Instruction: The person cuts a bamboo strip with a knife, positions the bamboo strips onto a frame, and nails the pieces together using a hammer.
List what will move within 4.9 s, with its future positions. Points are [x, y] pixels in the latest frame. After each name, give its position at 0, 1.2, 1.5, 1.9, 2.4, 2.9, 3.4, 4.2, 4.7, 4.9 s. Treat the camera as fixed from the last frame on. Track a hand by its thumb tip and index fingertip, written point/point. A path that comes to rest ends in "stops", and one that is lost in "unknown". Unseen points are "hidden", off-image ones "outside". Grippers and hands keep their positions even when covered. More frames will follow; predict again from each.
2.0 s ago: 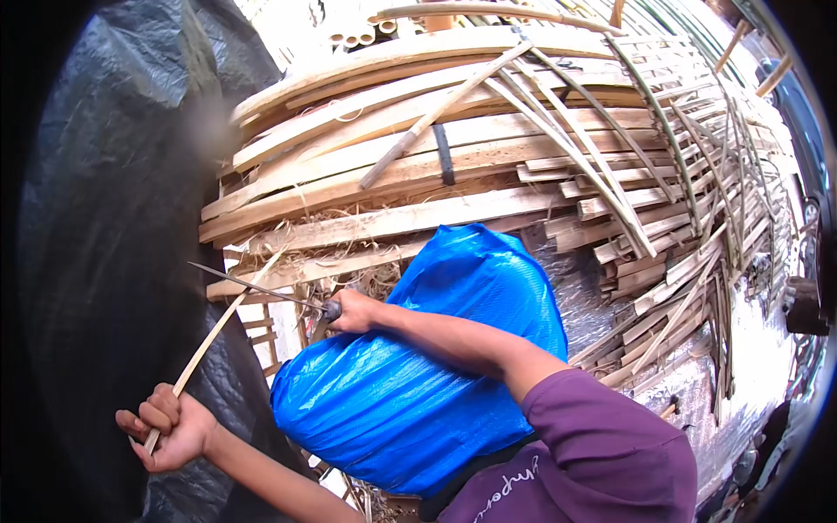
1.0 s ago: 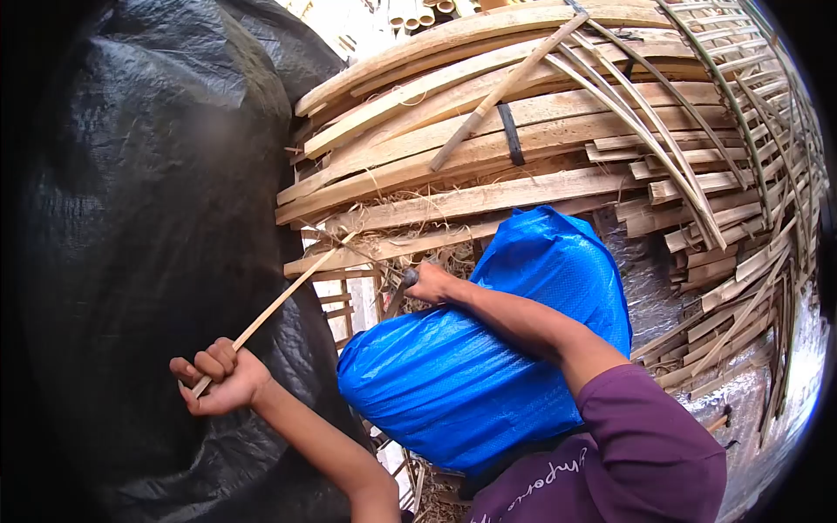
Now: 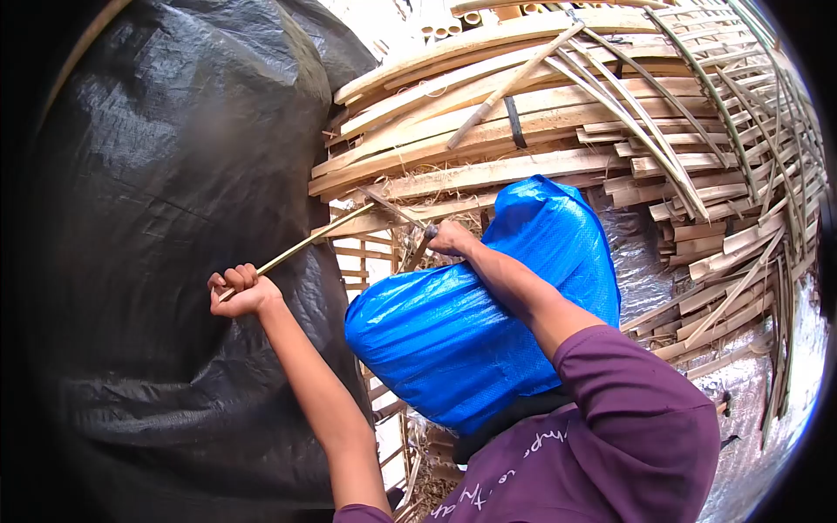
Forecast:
long knife with dark handle: [408, 218] [474, 192] [435, 165] [427, 146] [384, 170] [397, 165] [410, 170] [440, 177] stops
thin pale bamboo strip: [296, 248] [304, 166] [305, 153] [302, 150] [297, 166] [299, 149] [302, 136] [316, 137] [309, 152] [316, 150]
left hand: [213, 285]/[223, 283] [212, 175]/[231, 172] [212, 167]/[230, 165] [208, 160]/[218, 161] [208, 185]/[220, 186] [205, 158]/[218, 165] [204, 136]/[217, 136] [206, 139]/[219, 140] [210, 166]/[227, 166] [211, 166]/[230, 164]
right hand: [434, 244]/[444, 244] [445, 226]/[452, 232] [422, 203]/[428, 212] [430, 185]/[438, 192] [410, 208]/[418, 208] [422, 202]/[435, 207] [431, 212]/[442, 218] [450, 216]/[461, 223] stops

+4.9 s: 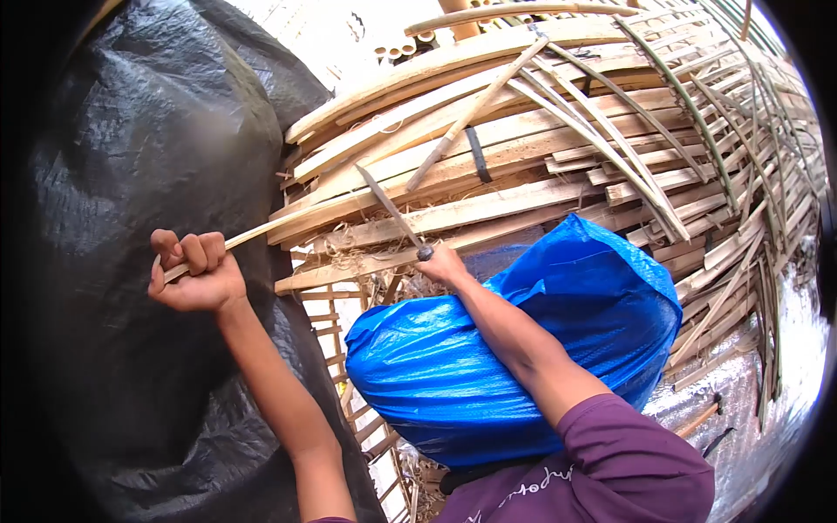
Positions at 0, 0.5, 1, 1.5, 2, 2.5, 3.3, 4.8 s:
thin pale bamboo strip: [262, 230] [303, 246] [306, 265] [308, 272] [307, 278] [302, 280] [269, 342] [259, 420]
left hand: [152, 264]/[171, 259] [207, 265]/[232, 262] [221, 284]/[241, 279] [226, 295]/[245, 285] [228, 302]/[246, 292] [227, 305]/[248, 294] [231, 499]/[232, 449] outside
right hand: [420, 266]/[425, 263] [431, 262]/[438, 258] [430, 267]/[438, 259] [428, 269]/[437, 258] [427, 270]/[436, 260] [428, 269]/[436, 258] [433, 273]/[439, 261] [437, 269]/[439, 258]

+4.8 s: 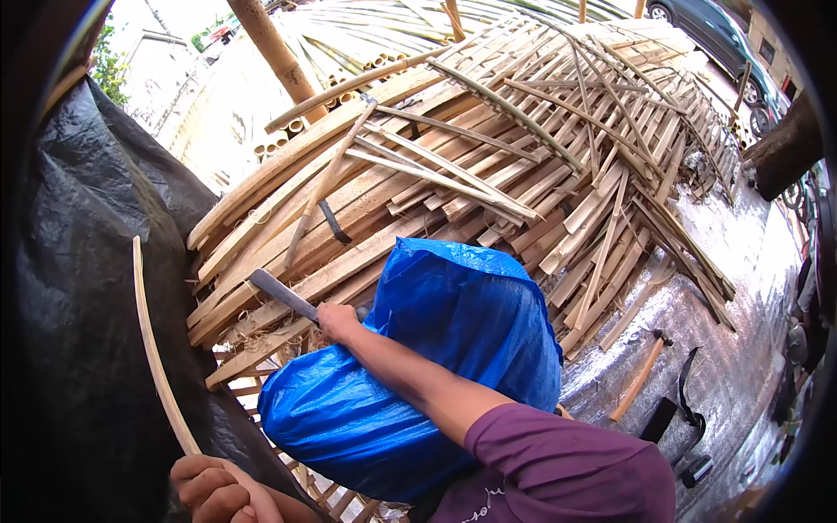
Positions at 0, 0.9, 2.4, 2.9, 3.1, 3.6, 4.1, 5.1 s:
long knife with dark handle: [298, 305] [294, 222] [589, 253] stops
thin pale bamboo strip: [156, 366] [235, 348] [405, 240] [456, 238] [448, 232] [533, 232] [541, 241] [552, 231]
flat cream bamboo slat: [449, 166] [449, 166] [449, 166] [449, 166] [449, 166] [449, 166] [449, 166] [452, 149]
left hand: outside/[246, 508] [294, 381]/[289, 374] [471, 368]/[467, 354] [521, 377]/[523, 369] [513, 369]/[524, 356] [438, 203]/[443, 186] [472, 203]/[477, 194] [502, 187]/[500, 175]
right hand: [325, 326]/[325, 317] [341, 218]/[337, 214] [566, 301]/[571, 288] [487, 321]/[486, 296] [483, 296]/[473, 290] [530, 324]/[532, 319] [533, 317]/[539, 316] [536, 320]/[542, 318]

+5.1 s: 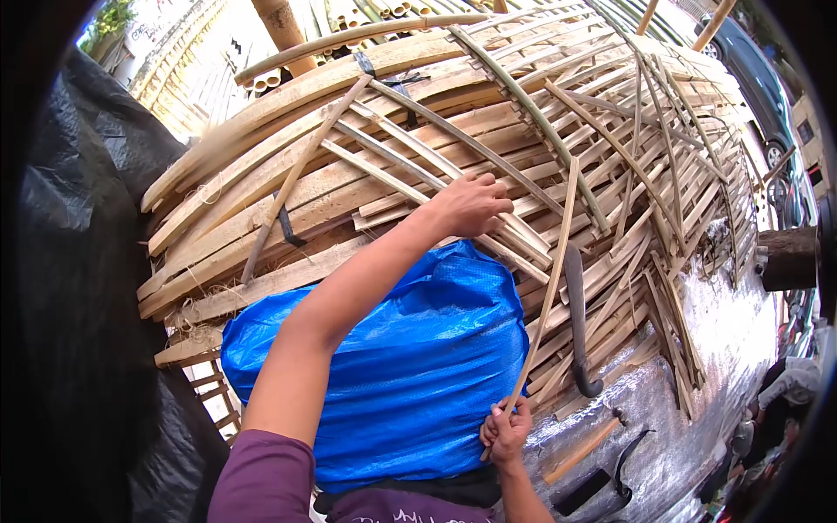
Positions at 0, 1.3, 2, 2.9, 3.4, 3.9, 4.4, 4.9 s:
thin pale bamboo strip: [547, 307] [507, 296] [444, 215] [440, 213] [452, 214] [451, 256] [442, 337] [420, 359]
thick tan bamboo crossbar: [296, 174] [312, 160] [324, 174] [335, 162] [332, 165] [322, 178] stops
flat cream bamboo slat: [451, 170] [484, 172] stops
left hand: [503, 230]/[505, 212] [292, 210]/[277, 200] [314, 202]/[308, 188] [315, 202]/[312, 190] [316, 197]/[308, 181] [336, 181]/[325, 174] [343, 250]/[338, 241] [324, 260]/[327, 278]
right hand: [495, 407]/[503, 406] [482, 410]/[489, 406] [529, 309]/[534, 286] [508, 272]/[514, 252] [534, 286]/[540, 266] [550, 344]/[556, 324] [530, 429]/[539, 415] [504, 448]/[512, 433]

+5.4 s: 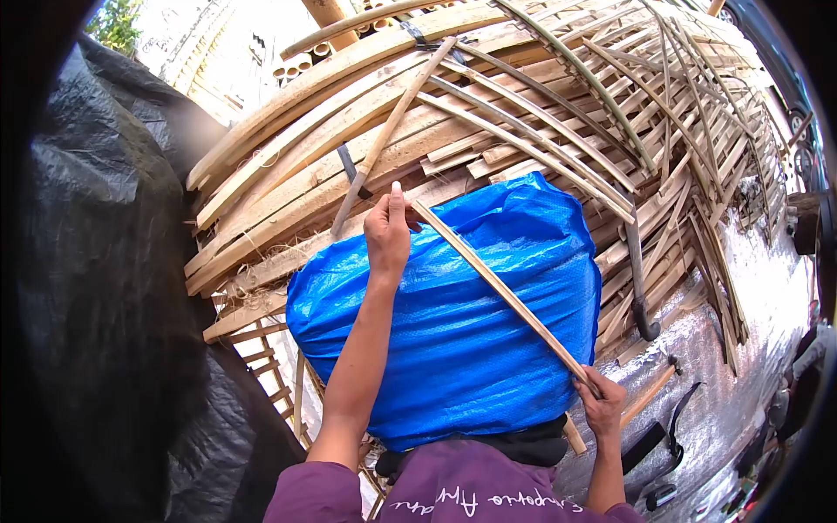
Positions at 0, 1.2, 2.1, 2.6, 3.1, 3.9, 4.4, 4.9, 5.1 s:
thin pale bamboo strip: [504, 292] [612, 246] [515, 151] [522, 164] [532, 167] stops
thick tan bamboo crossbar: [385, 133] [385, 133] [398, 115] [397, 111] [398, 116] [398, 123] stops
left hand: [410, 189]/[412, 208] [492, 415]/[490, 404] [391, 164]/[386, 151] [392, 132]/[388, 116] [390, 149]/[394, 132] [394, 150]/[397, 126] [395, 151]/[401, 130] [392, 156]/[403, 130] [390, 159]/[404, 132]
right hand: [576, 386]/[583, 369] [610, 254]/[612, 209] [583, 192]/[578, 174] [568, 199]/[568, 182] [570, 198]/[569, 181] [570, 198]/[561, 183] stops

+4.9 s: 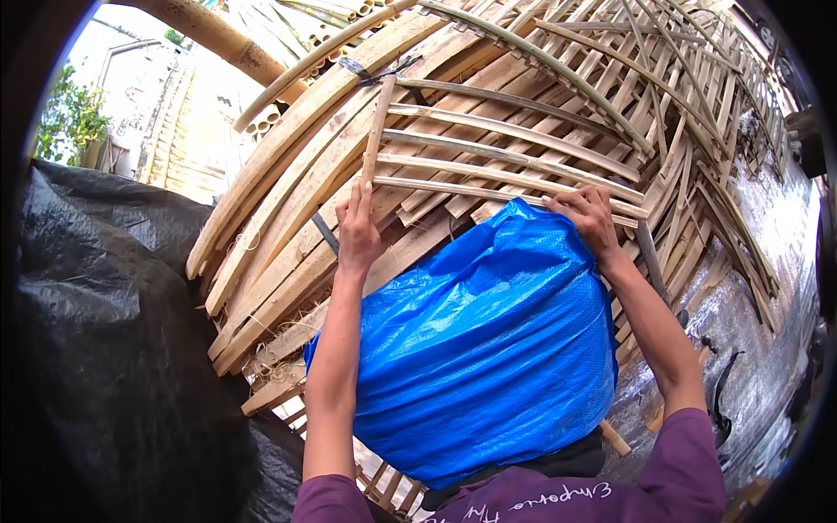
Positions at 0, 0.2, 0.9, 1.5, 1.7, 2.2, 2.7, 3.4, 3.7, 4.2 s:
left hand: [365, 214]/[367, 185] [364, 218]/[369, 187] [376, 207]/[375, 178] [374, 196]/[366, 176] [372, 196]/[357, 174] [371, 194]/[358, 176] [371, 194]/[359, 177] [369, 193]/[358, 178] [369, 196]/[360, 175] [364, 189]/[360, 172]
right hand: [555, 219]/[547, 201] [560, 216]/[546, 202] [637, 212]/[644, 199] [635, 221]/[643, 215] [635, 221]/[645, 215] [636, 224]/[644, 217] [636, 226]/[643, 216] [637, 229]/[644, 219] [633, 231]/[643, 221] [656, 311]/[662, 298]

